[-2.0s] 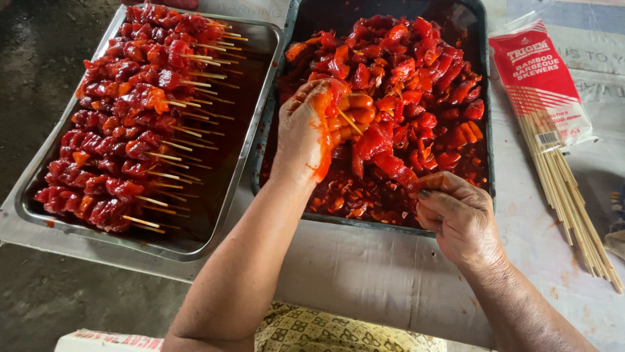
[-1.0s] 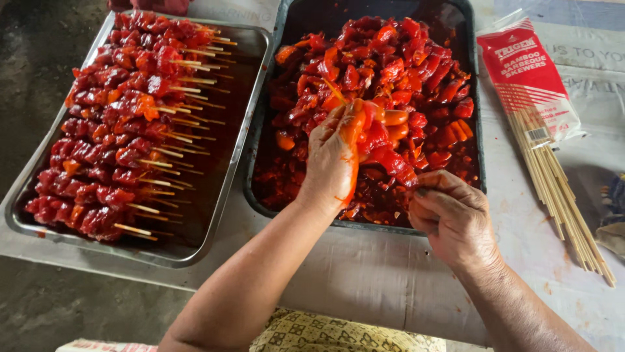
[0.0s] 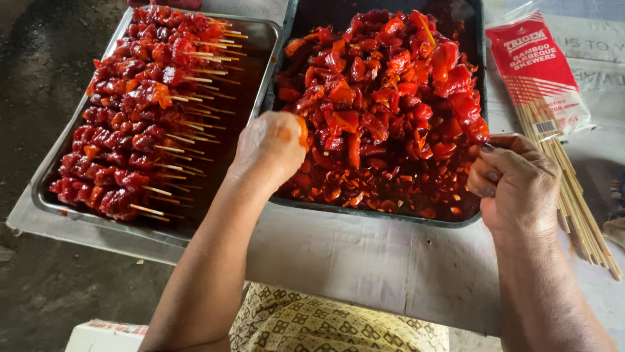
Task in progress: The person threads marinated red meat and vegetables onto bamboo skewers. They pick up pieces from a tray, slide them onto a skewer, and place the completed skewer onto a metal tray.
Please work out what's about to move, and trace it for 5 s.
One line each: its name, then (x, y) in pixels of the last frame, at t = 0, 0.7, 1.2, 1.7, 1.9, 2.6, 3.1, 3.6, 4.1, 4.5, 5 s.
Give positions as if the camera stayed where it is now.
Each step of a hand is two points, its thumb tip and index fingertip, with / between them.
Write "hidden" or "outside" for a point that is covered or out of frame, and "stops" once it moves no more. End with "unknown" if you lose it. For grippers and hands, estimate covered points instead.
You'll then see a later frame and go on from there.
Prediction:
bamboo skewer with red meat: (453, 84) (467, 84) (447, 89) (416, 109) (408, 110) (384, 129) (381, 129) (377, 134) (377, 134) (377, 126) (435, 92)
red marinated meat piece: (444, 63) (458, 59) (435, 65) (401, 87) (392, 92) (366, 116) (363, 115) (361, 116) (364, 118) hidden hidden
red marinated meat piece: hidden hidden (340, 84) (338, 94) (336, 86) (329, 81) (326, 82) (333, 83) (339, 84) (361, 95) (414, 65)
left hand: (294, 142)/(298, 137) (295, 176)/(299, 167) (327, 98)/(331, 86) (332, 73)/(336, 70) (324, 74)/(329, 66) (315, 61)/(322, 57) (326, 66)/(331, 58) (322, 70)/(334, 68) (326, 70)/(345, 71) (350, 83)/(367, 80) (316, 102)/(330, 88)
right hand: (491, 150)/(486, 147) (500, 151)/(496, 147) (488, 157)/(486, 147) (467, 168)/(465, 159) (459, 172)/(452, 162) (440, 173)/(434, 170) (436, 177)/(429, 174) (425, 183)/(418, 176) (428, 185)/(419, 176) (426, 184)/(418, 174) (471, 154)/(465, 147)

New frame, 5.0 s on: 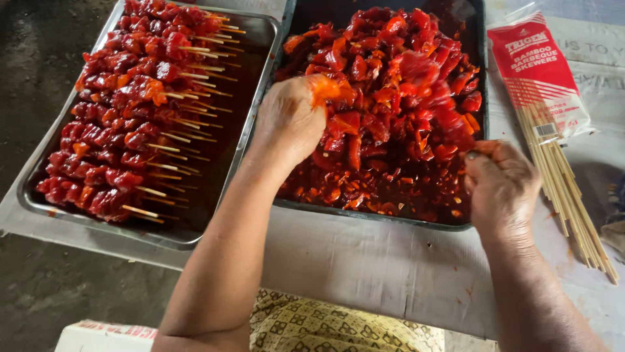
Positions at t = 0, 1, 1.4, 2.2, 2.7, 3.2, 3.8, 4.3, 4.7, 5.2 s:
bamboo skewer with red meat: (436, 96) (461, 94) (463, 89) (472, 88) (464, 92) (412, 123) (384, 134) (382, 132) (380, 134) (378, 137)
red marinated meat piece: (416, 68) (434, 58) (433, 51) (439, 47) (434, 53) (379, 93) (352, 115) stops
red marinated meat piece: hidden hidden hidden (380, 150) (348, 115) (326, 87) (329, 91) (326, 92) (327, 96) (334, 94)
left hand: (317, 104)/(332, 90) (341, 155)/(353, 150) (369, 163)/(372, 162) (368, 166)/(371, 166) (349, 109)/(355, 108) (331, 83)/(326, 69) (313, 76)/(322, 71) (328, 81)/(334, 78) (326, 85)/(332, 78) (327, 86)/(341, 83)
right hand: (473, 158)/(467, 151) (497, 151)/(494, 146) (500, 148)/(494, 143) (506, 151)/(502, 141) (501, 152)/(496, 145) (470, 176)/(461, 167) (445, 179)/(439, 174) (446, 180)/(440, 175) (444, 183)/(432, 176) (435, 186)/(425, 179)

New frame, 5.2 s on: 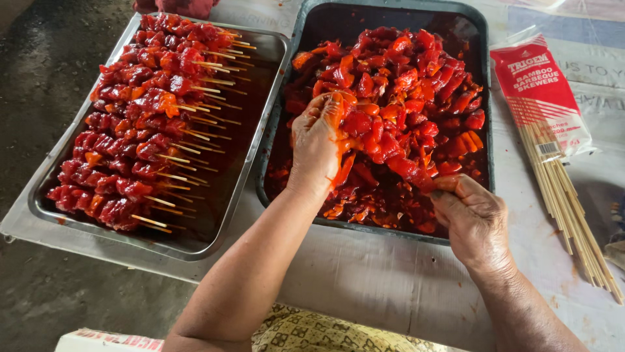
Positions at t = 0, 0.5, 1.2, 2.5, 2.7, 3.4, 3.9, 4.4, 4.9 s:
bamboo skewer with red meat: (384, 148) (378, 147) (392, 132) (142, 45) (165, 35) (180, 41) stops
red marinated meat piece: (342, 106) (345, 107) (358, 94) (106, 32) (131, 27) hidden hidden hidden hidden
left hand: (335, 97)/(349, 95) (337, 101)/(350, 100) (370, 109)/(368, 104) (408, 145)/(404, 144) (406, 146)/(403, 142) (393, 144)/(393, 132) (365, 148)/(357, 130) (317, 108)/(311, 95) (333, 134)/(322, 124)
right hand: (437, 195)/(427, 188) (430, 196)/(419, 188) (456, 191)/(447, 178) (214, 70)/(210, 70) (223, 49)/(219, 48) (230, 49)/(232, 41) (438, 153)/(444, 132) (597, 232)/(601, 225) outside

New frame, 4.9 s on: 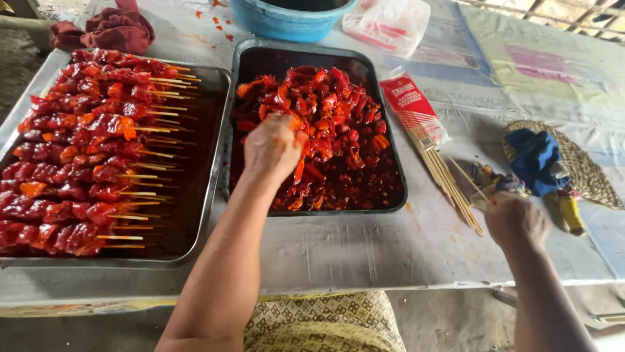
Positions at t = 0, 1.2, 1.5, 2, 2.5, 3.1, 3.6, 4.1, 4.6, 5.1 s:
bamboo skewer: (470, 182) (351, 148) (336, 157) (334, 158) (336, 156) (346, 140) (385, 120) (382, 120) (365, 135) (335, 158)
orange-red marinated meat piece: (296, 127) (300, 123) (302, 119) (303, 120) (310, 122) (361, 154) (392, 138) (391, 140) (377, 155) (349, 172)
left hand: (300, 135)/(290, 128) (291, 106)/(298, 108) (295, 102)/(301, 105) (302, 109)/(305, 106) (305, 106)/(312, 108) (359, 143)/(366, 147) (306, 119)/(300, 112) (297, 133)/(299, 123) (307, 114)/(304, 108) (297, 105)/(301, 107)
right hand: (494, 203)/(492, 202) (380, 180)/(370, 175) (371, 186)/(363, 181) (367, 185)/(360, 183) (366, 189)/(356, 183) (370, 181)/(366, 175) (403, 158)/(399, 157) (403, 159)/(402, 156) (393, 174)/(389, 168) (367, 184)/(360, 184)

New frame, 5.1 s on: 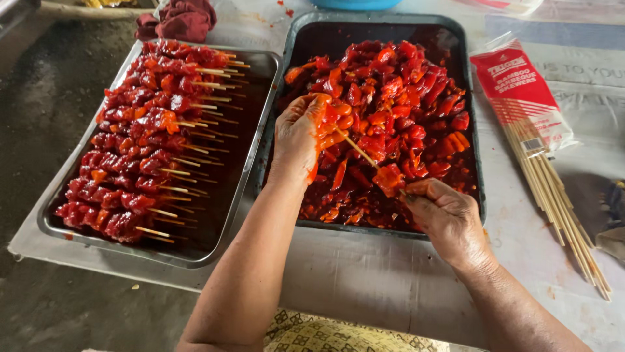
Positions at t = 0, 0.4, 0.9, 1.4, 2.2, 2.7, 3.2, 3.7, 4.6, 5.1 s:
bamboo skewer: (371, 161) (373, 160) (370, 159) (369, 159) (396, 134) (326, 127) (342, 126) (363, 130) (387, 127) (487, 83)
orange-red marinated meat piece: (389, 180) (391, 178) (389, 179) (383, 178) (415, 169) (338, 137) (354, 140) (379, 152) (416, 161) (496, 127)
orange-red marinated meat piece: (332, 115) (334, 118) (332, 120) (334, 115) (405, 151) (322, 126) (339, 125) (367, 136) (401, 145) (489, 107)
left hand: (320, 96)/(328, 97) (324, 101)/(331, 97) (332, 105)/(337, 100) (328, 101)/(342, 106) (391, 134)/(399, 142) (313, 114)/(321, 117) (331, 112)/(341, 115) (360, 126)/(370, 126) (383, 138)/(383, 125) (361, 148)/(379, 133)
right hand: (411, 198)/(403, 196) (411, 196)/(406, 194) (410, 198)/(403, 194) (405, 200)/(396, 195) (425, 192)/(419, 186) (610, 168)/(597, 171) (561, 176)/(563, 168) (407, 187)/(399, 183) (434, 183)/(428, 178) (507, 150)/(502, 151)

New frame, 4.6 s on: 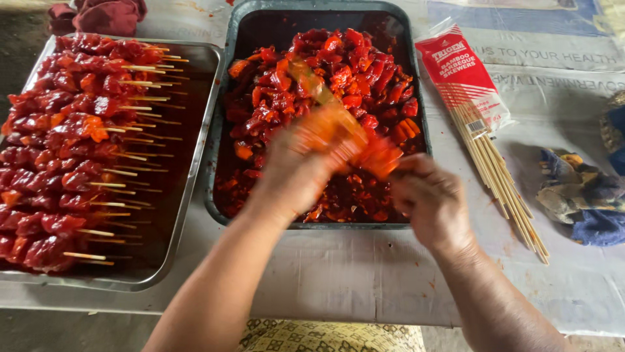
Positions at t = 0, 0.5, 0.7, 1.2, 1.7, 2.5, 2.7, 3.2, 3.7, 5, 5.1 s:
bamboo skewer: (350, 125) (443, 78) (433, 76) (354, 141) (335, 160) (333, 158) (331, 158) (327, 159) (329, 157) (339, 140) (337, 139)
orange-red marinated meat piece: (381, 158) (454, 121) (450, 125) (384, 172) (368, 187) (370, 187) (368, 187) (361, 190) (363, 189) (368, 184) (368, 184)
orange-red marinated meat piece: (365, 143) (447, 101) (440, 104) (371, 159) (354, 176) (355, 175) (354, 176) (347, 179) (348, 177) (359, 169) (358, 169)
red marinated meat piece: hidden hidden hidden (267, 109) (276, 116) (278, 117) (276, 115) (278, 114) (275, 109) (348, 149) (350, 150)
left hand: (346, 137)/(345, 123) (325, 147)/(342, 131) (323, 138)/(325, 129) (264, 92)/(271, 90) (260, 86)/(269, 85) (269, 93)/(277, 89) (269, 91)/(277, 88) (271, 94)/(286, 93) (253, 84)/(284, 79) (338, 130)/(357, 132) (342, 132)/(364, 135)
right hand: (400, 180)/(393, 175) (465, 143)/(461, 144) (461, 145)/(456, 144) (406, 188)/(397, 183) (386, 196)/(377, 194) (386, 195)/(380, 196) (386, 196)/(380, 198) (382, 201)/(372, 202) (384, 201)/(374, 198) (382, 201)/(374, 197) (385, 199)/(377, 193)

